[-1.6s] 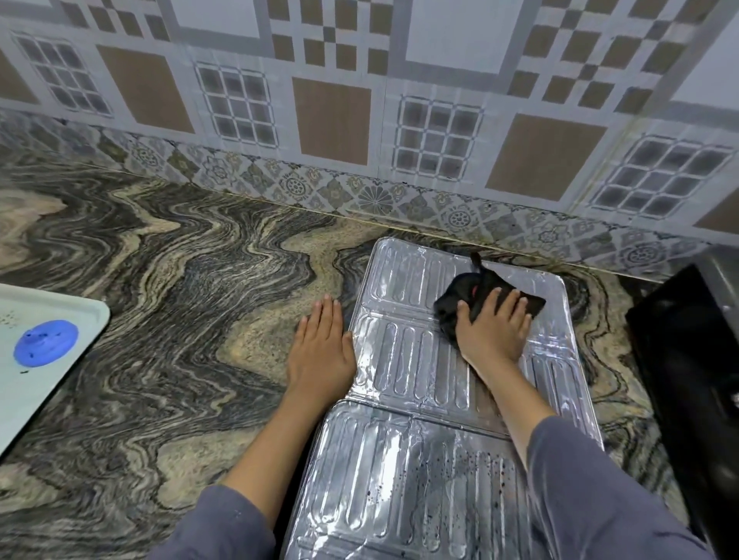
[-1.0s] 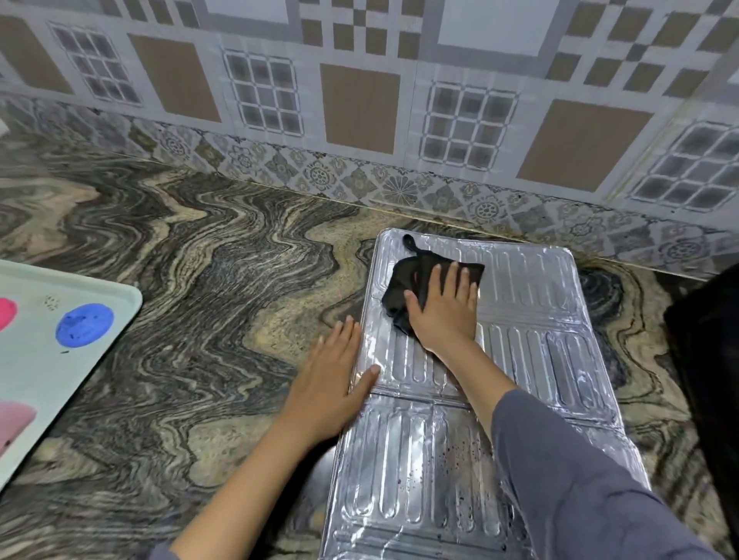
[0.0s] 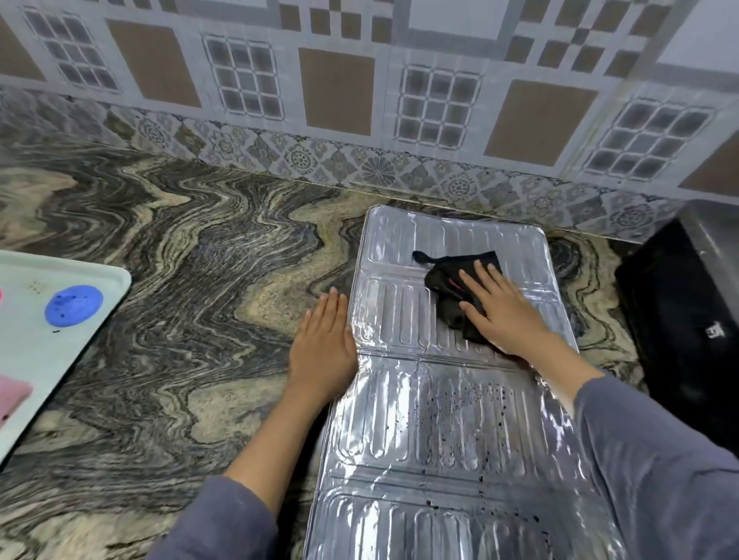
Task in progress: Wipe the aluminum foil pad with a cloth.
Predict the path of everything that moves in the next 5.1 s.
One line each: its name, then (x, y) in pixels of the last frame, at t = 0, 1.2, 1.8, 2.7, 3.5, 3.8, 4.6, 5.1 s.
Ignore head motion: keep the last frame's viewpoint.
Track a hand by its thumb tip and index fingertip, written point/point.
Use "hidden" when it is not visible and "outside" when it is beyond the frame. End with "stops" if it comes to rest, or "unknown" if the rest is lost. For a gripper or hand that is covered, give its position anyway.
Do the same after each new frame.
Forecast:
black cloth: (464, 291) (428, 291) (375, 282) (411, 345) (533, 374) (513, 382) (472, 389) (401, 396)
left hand: (349, 322)/(340, 289) (363, 373)/(341, 325) (355, 370)/(339, 328) (353, 371)/(339, 328) (346, 370)/(340, 330) (347, 370)/(339, 330) (356, 523)/(328, 457) (345, 521)/(327, 460)
right hand: (462, 301)/(462, 268) (389, 305)/(434, 272) (359, 304)/(373, 269) (414, 375)/(418, 331) (509, 388)/(534, 351) (475, 388)/(512, 359) (435, 398)/(476, 356) (365, 420)/(398, 363)

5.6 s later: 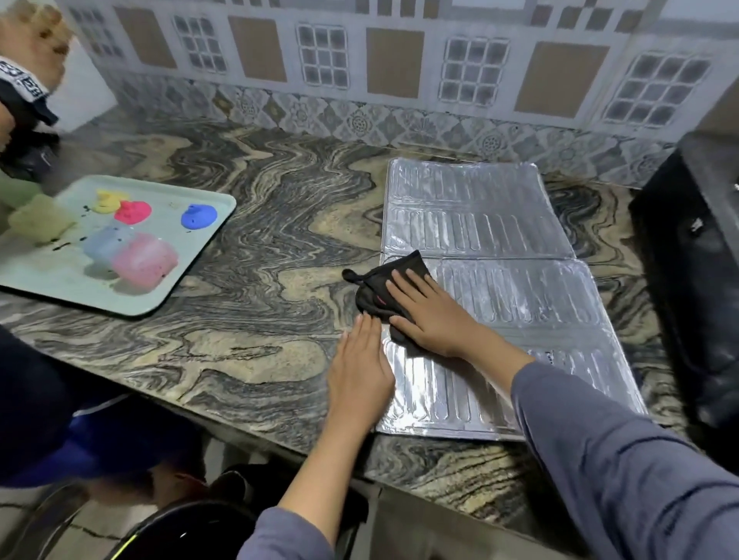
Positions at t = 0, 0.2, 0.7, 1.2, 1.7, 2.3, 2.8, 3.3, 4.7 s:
black cloth: (393, 293) (421, 302) (540, 330) (519, 352) (518, 352) (427, 343) (402, 353) (413, 375) (563, 421)
left hand: (378, 341)/(373, 306) (377, 345)/(374, 305) (377, 348)/(375, 305) (380, 344)/(378, 307) (391, 422)/(377, 357) (403, 439)/(378, 356) (406, 444)/(375, 365) (382, 431)/(372, 386) (381, 430)/(371, 384)
right hand: (393, 318)/(389, 279) (426, 327)/(419, 288) (538, 348)/(550, 315) (491, 358)/(526, 334) (489, 358)/(525, 336) (408, 355)/(433, 320) (390, 382)/(400, 341) (409, 404)/(405, 359) (596, 422)/(615, 401)

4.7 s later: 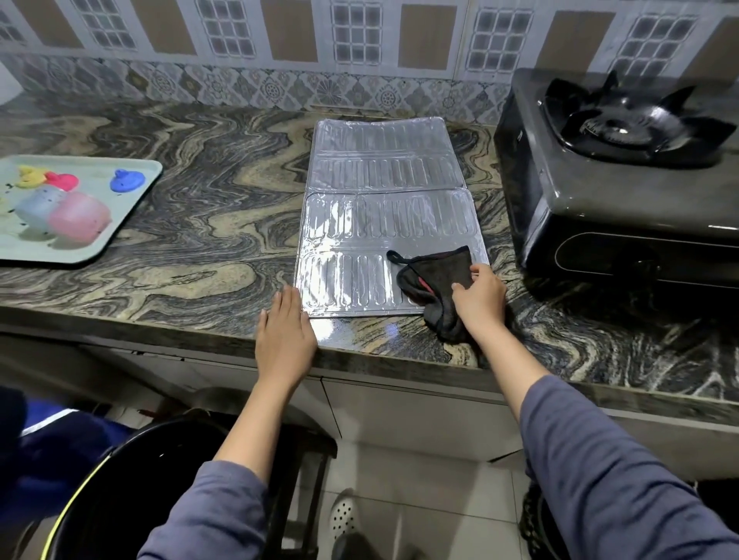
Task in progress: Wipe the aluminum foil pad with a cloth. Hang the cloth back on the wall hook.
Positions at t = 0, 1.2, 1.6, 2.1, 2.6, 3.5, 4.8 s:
black cloth: (439, 289) (417, 137) (444, 100) (438, 97) outside outside outside
left hand: (302, 312)/(291, 283) (385, 68)/(410, 25) outside (367, 36)/(421, 30) outside outside outside
right hand: (458, 281)/(472, 267) (444, 69)/(427, 42) (520, 120)/(518, 111) (544, 39)/(494, 29) outside outside outside

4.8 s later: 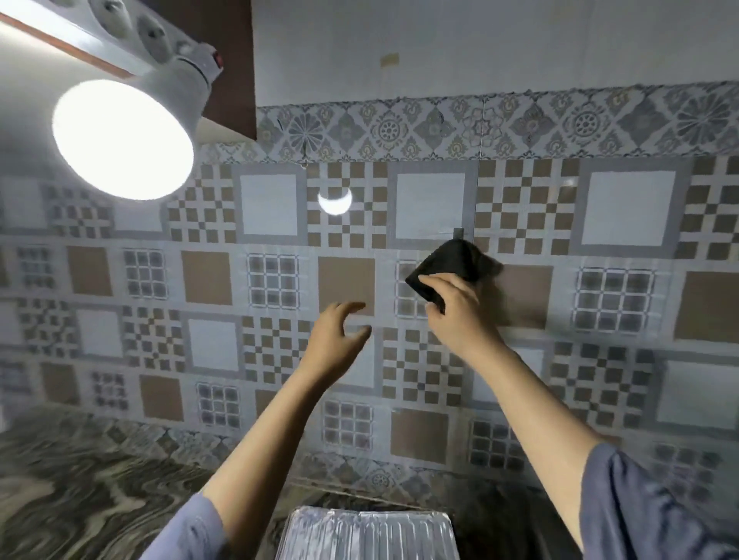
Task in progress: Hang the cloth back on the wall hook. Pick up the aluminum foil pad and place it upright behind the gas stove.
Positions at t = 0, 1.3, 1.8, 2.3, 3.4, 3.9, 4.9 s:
folding aluminum foil pad: (367, 540) outside outside outside outside outside (407, 489)
left hand: (368, 328)/(362, 303) outside outside/(129, 542) outside/(141, 541) (84, 556)/(67, 516) (99, 508)/(62, 475) (241, 451)/(231, 424)
right hand: (427, 304)/(417, 277) outside (208, 527)/(183, 531) (270, 500)/(245, 496) (341, 473)/(309, 462) (316, 466)/(301, 436) (429, 401)/(413, 395)

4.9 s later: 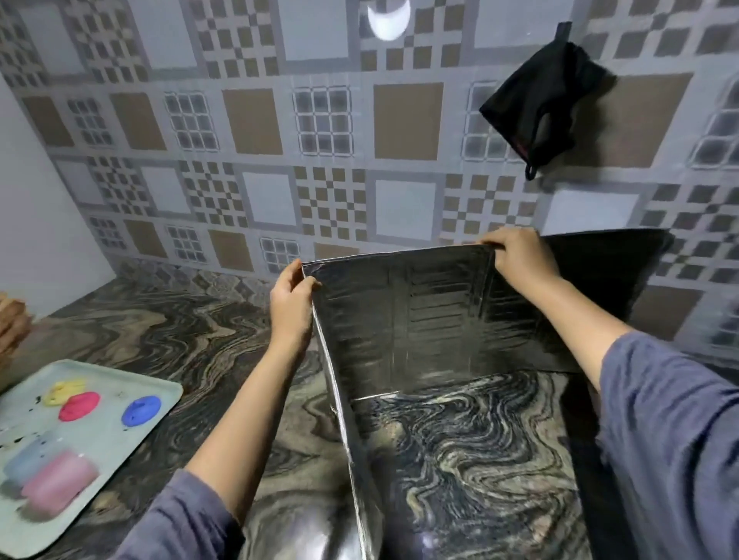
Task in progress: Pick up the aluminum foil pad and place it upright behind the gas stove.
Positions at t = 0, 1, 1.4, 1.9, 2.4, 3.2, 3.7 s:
folding aluminum foil pad: (468, 318) (671, 313) (674, 304) (696, 300) outside outside outside
left hand: (311, 281)/(299, 260) (509, 255)/(489, 238) (531, 243)/(512, 229) (557, 241)/(553, 226) (608, 245)/(590, 231) (593, 239)/(574, 228) (589, 225)/(581, 220)
right hand: (493, 246)/(476, 241) (710, 250)/(688, 242) (679, 242)/(666, 234) (708, 237)/(703, 232) (721, 242)/(714, 237) (703, 236)/(695, 235) (705, 237)/(696, 225)

